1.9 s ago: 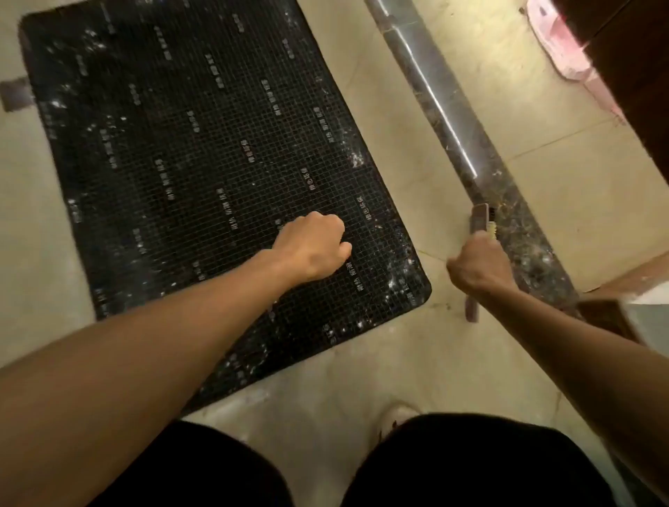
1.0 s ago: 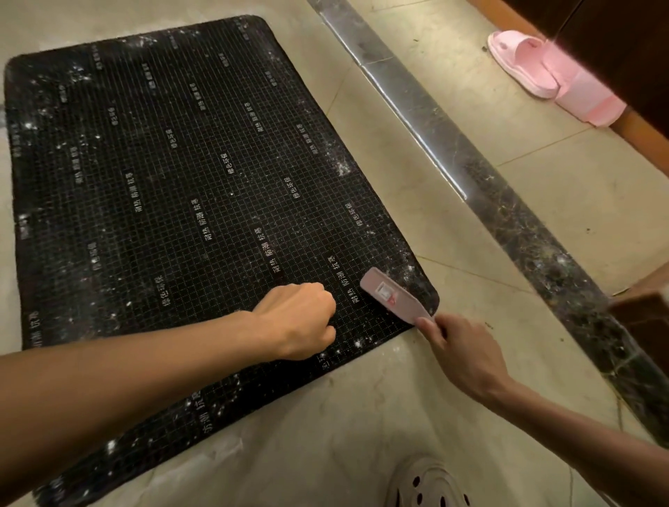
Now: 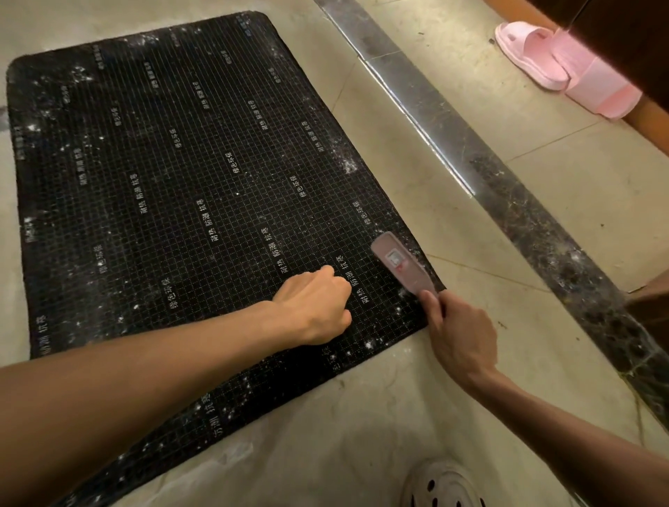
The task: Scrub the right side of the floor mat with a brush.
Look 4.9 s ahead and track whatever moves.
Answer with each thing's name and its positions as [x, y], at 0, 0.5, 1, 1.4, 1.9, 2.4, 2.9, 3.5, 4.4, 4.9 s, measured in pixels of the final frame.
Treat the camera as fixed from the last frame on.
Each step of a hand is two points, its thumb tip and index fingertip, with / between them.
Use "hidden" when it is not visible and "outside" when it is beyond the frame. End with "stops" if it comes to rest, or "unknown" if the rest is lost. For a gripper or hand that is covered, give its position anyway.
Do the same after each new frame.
pink scrub brush: [415, 278] [403, 290] [398, 292] [396, 289] [406, 289] [439, 269] [414, 276] [415, 290] [410, 272] [391, 292]
left hand: [345, 302]/[336, 302] [344, 286]/[332, 296] [332, 286]/[325, 294] [347, 305]/[328, 285] stops
right hand: [424, 292]/[427, 317] [416, 306]/[431, 335] [410, 305]/[425, 329] [408, 301]/[420, 326] [418, 299]/[428, 323] [448, 277]/[456, 308] [425, 287]/[440, 311] [428, 294]/[445, 319] [422, 283]/[440, 308] [405, 302]/[424, 326]

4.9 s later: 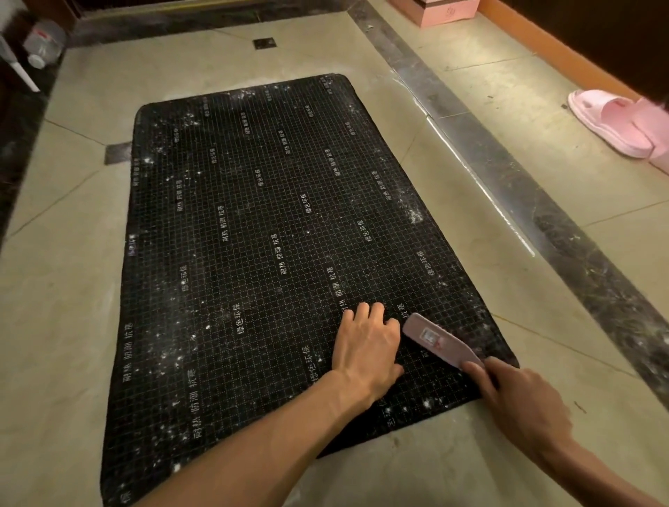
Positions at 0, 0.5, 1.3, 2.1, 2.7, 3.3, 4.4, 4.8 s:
pink scrub brush: [454, 350] [445, 317] [459, 279] [438, 271] [418, 303] [447, 288] [440, 316] [451, 317]
left hand: [403, 360]/[386, 331] [342, 315]/[317, 295] [357, 339]/[321, 301] [358, 340]/[320, 302] [358, 341]/[321, 304] [357, 340]/[320, 306] stops
right hand: [470, 364]/[489, 393] [461, 321]/[472, 345] [472, 285]/[487, 312] [451, 278]/[462, 304] [433, 307]/[452, 330] [458, 296]/[470, 319] [450, 331]/[461, 365] [462, 328]/[475, 363]

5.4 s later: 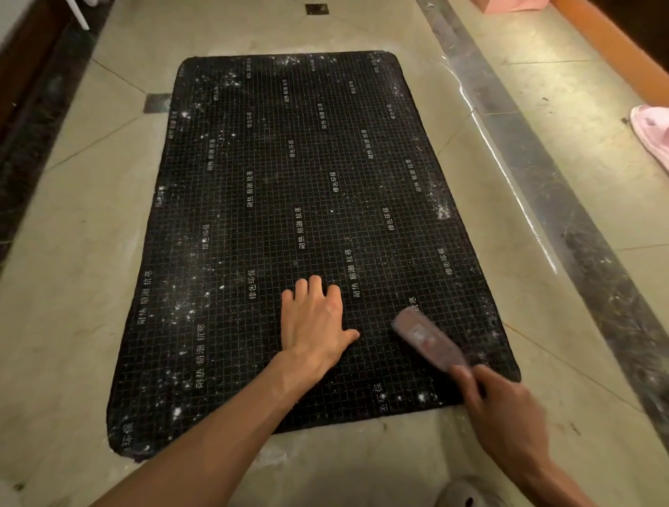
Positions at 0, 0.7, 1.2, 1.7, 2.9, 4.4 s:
pink scrub brush: [442, 352] [461, 384] [423, 374] [408, 390] [406, 386] [449, 374]
left hand: [361, 326]/[334, 291] [363, 389]/[356, 318] [360, 396]/[357, 318] [351, 398]/[355, 317] [338, 402]/[354, 319] [336, 403]/[353, 317]
right hand: [454, 368]/[471, 402] [478, 391]/[505, 421] [441, 378]/[464, 398] [428, 391]/[452, 409] [424, 380]/[450, 389] [468, 364]/[486, 386]

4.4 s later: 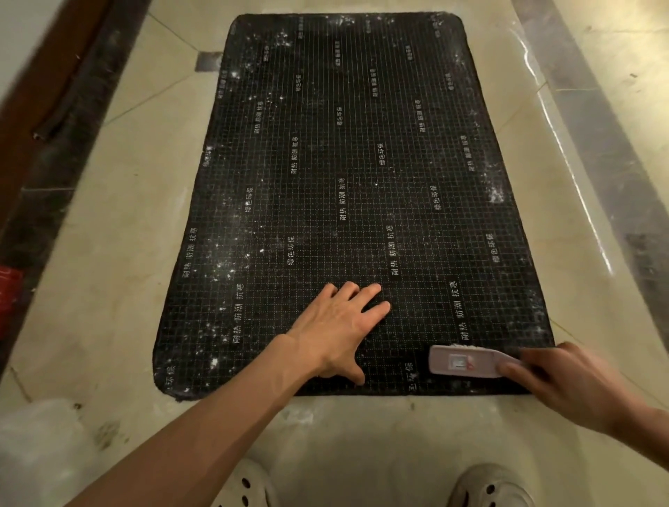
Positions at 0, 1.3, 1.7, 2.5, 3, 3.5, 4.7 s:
pink scrub brush: [486, 364] [424, 363] [432, 377] [421, 350] [419, 360] [437, 346] [411, 263]
left hand: [365, 376]/[390, 295] [378, 376]/[382, 294] [365, 378]/[384, 291] [360, 381]/[382, 293] [365, 381]/[382, 291] [365, 372]/[379, 287] [368, 297]/[335, 224]
right hand: [510, 357]/[525, 382] [444, 361]/[465, 368] [451, 374]/[479, 387] [437, 345]/[471, 363] [436, 356]/[471, 370] [460, 339]/[480, 357] [428, 265]/[448, 290]

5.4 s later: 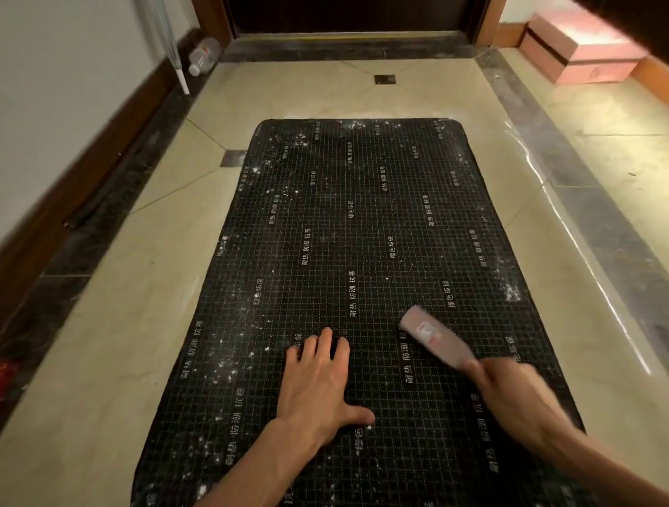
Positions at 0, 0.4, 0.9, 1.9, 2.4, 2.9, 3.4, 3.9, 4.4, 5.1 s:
pink scrub brush: [450, 348] [445, 349] [417, 371] [465, 380] [464, 381] [463, 379] [456, 372] [482, 359] [461, 368] [513, 378]
right hand: [465, 359]/[470, 390] [461, 358]/[470, 391] [436, 383]/[450, 419] [477, 389]/[489, 431] [474, 391]/[487, 432] [476, 389]/[492, 432] [467, 383]/[480, 423] [493, 368]/[499, 409] [475, 382]/[477, 420] [521, 394]/[518, 427]

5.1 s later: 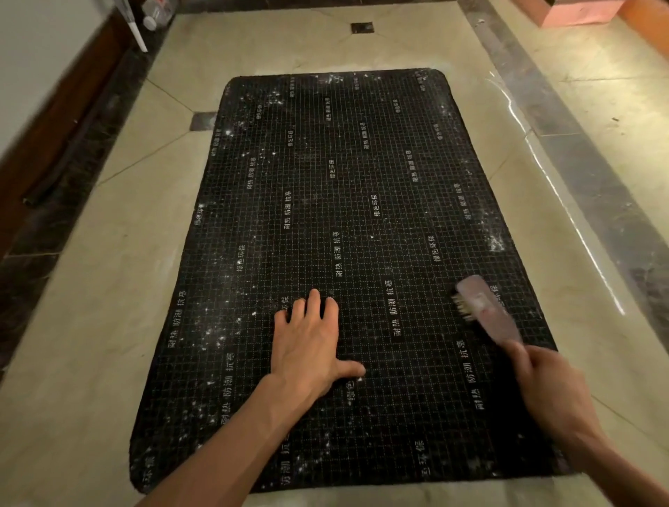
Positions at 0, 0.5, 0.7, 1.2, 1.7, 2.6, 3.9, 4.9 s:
pink scrub brush: [497, 322] [484, 323] [407, 373] [429, 355] [464, 332] [410, 385] [409, 360] [383, 390]
left hand: [368, 366]/[331, 292] [368, 368]/[331, 293] [369, 369]/[331, 292] [369, 370]/[331, 293] [368, 368]/[332, 293] [364, 380]/[335, 293] [350, 433]/[323, 328] [350, 432]/[324, 327]
right hand: [504, 336]/[501, 368] [497, 334]/[501, 372] [424, 382]/[445, 415] [443, 367]/[458, 400] [476, 343]/[483, 381] [428, 400]/[444, 437] [420, 365]/[444, 404] [396, 392]/[424, 424]

